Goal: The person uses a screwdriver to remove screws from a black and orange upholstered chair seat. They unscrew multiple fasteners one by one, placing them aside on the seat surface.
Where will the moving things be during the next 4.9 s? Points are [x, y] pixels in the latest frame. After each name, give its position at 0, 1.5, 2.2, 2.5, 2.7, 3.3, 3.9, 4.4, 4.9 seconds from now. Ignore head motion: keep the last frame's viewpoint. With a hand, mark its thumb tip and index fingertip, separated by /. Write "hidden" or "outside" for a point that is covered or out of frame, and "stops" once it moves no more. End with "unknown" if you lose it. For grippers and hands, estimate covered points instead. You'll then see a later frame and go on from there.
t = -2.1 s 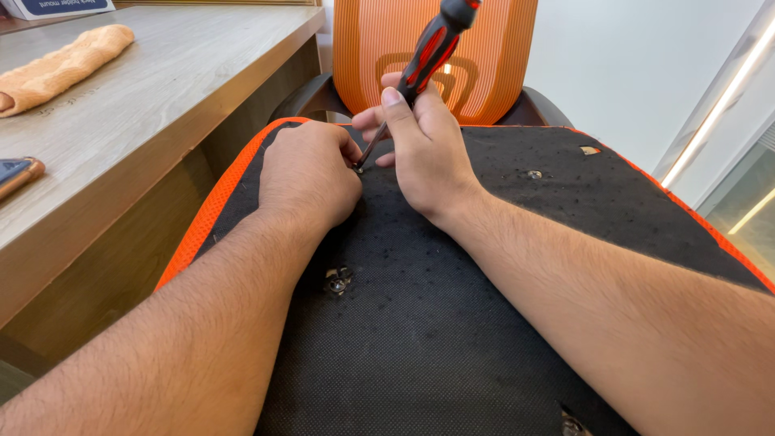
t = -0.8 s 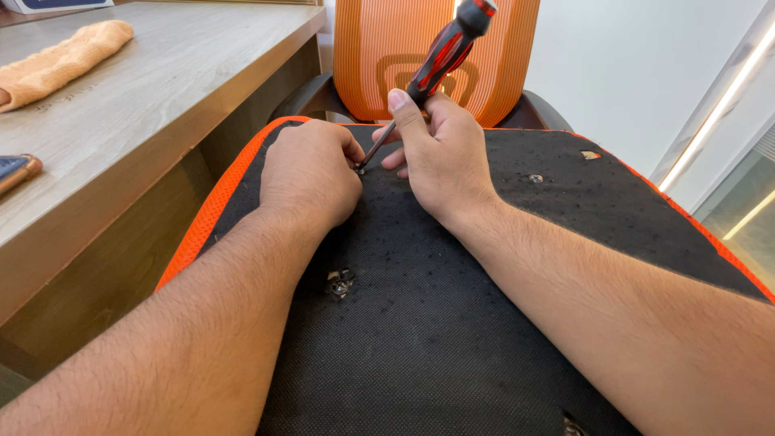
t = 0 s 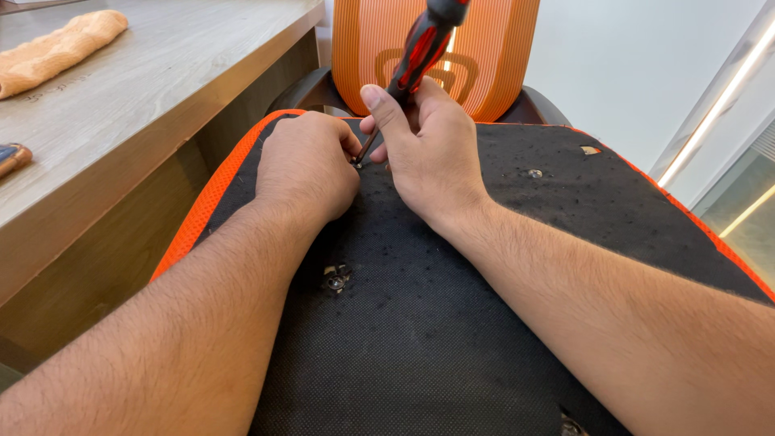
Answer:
red and black screwdriver: [409, 73] [420, 71] [396, 74] [425, 76] [417, 67] [428, 72] [407, 68] [417, 73] [418, 69]
right hand: [375, 95]/[382, 106] [388, 88]/[378, 99] [364, 101]/[370, 114] [387, 88]/[380, 109] [385, 86]/[384, 109] [398, 78]/[379, 95] [380, 88]/[375, 94] [387, 88]/[380, 92] [390, 86]/[381, 94]

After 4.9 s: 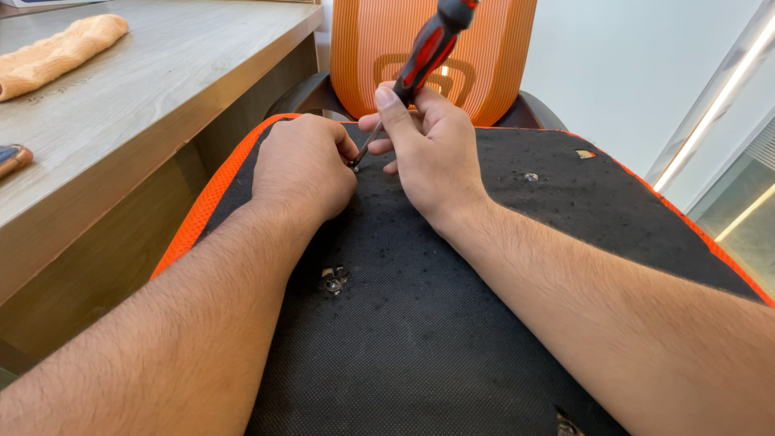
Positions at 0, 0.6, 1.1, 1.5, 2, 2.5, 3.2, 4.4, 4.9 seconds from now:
red and black screwdriver: [413, 76] [423, 84] [421, 86] [427, 88] [435, 89] [441, 90] [420, 80] [420, 84] [432, 85]
left hand: [344, 176]/[353, 163] [347, 175]/[354, 165] [343, 174]/[354, 164] [342, 171]/[351, 165] [342, 172]/[351, 163] [339, 167]/[351, 160] [342, 174]/[349, 164] [367, 168]/[355, 167] [372, 164]/[356, 169]
right hand: [386, 92]/[377, 100] [396, 92]/[383, 88] [393, 104]/[378, 101] [391, 104]/[388, 103] [408, 89]/[405, 91] [410, 93]/[415, 98] [384, 99]/[397, 102] [409, 85]/[398, 64] [442, 55]/outside

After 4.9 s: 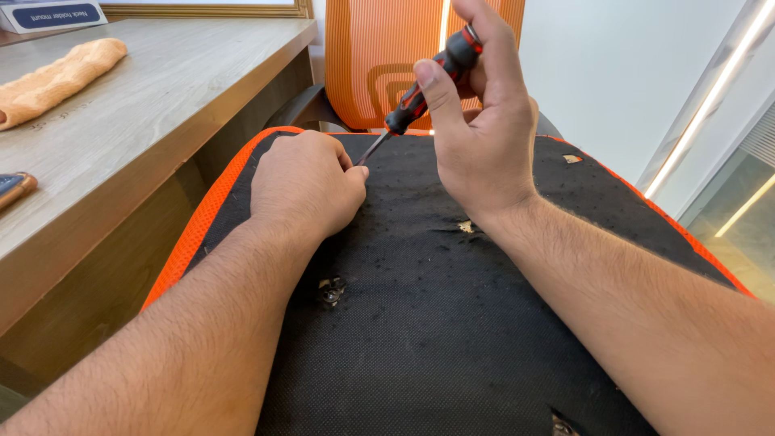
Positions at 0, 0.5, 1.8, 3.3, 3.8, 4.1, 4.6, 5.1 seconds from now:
left hand: [364, 177]/[349, 183] [349, 183]/[345, 173] [363, 193]/[347, 172] [365, 196]/[344, 173] stops
right hand: [425, 72]/[458, 7] [405, 79]/[456, 7] [415, 73]/[444, 22] [412, 78]/[440, 14] [414, 81]/outside [408, 81]/outside [410, 87]/outside [376, 118]/[370, 126]

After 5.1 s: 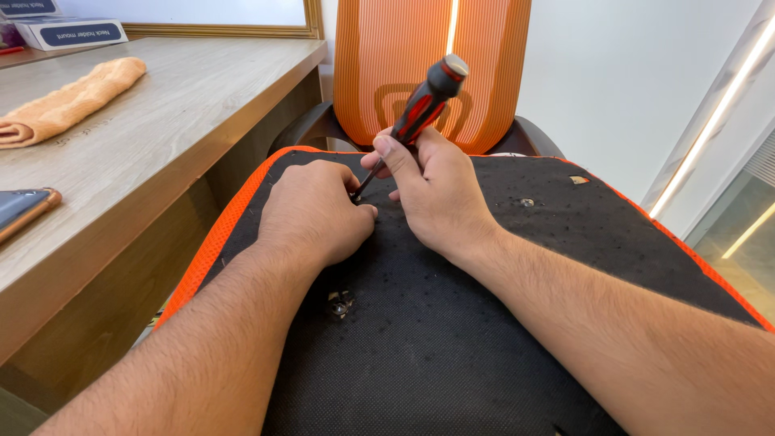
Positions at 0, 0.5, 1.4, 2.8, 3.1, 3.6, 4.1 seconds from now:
red and black screwdriver: [409, 125] [360, 96] [373, 106] [368, 114] [375, 109] [387, 113] [389, 114]
left hand: [374, 218]/[354, 195] [371, 218]/[354, 197] [377, 215]/[362, 195] [363, 203]/[359, 201] [378, 217]/[362, 201] [377, 213]/[350, 179] [377, 213]/[348, 180]
right hand: [384, 140]/[378, 146] [340, 118]/[353, 137] [354, 154]/[364, 163] [348, 153]/[344, 162] [351, 157]/[370, 171] [363, 151]/[363, 160] [359, 149]/[358, 159]

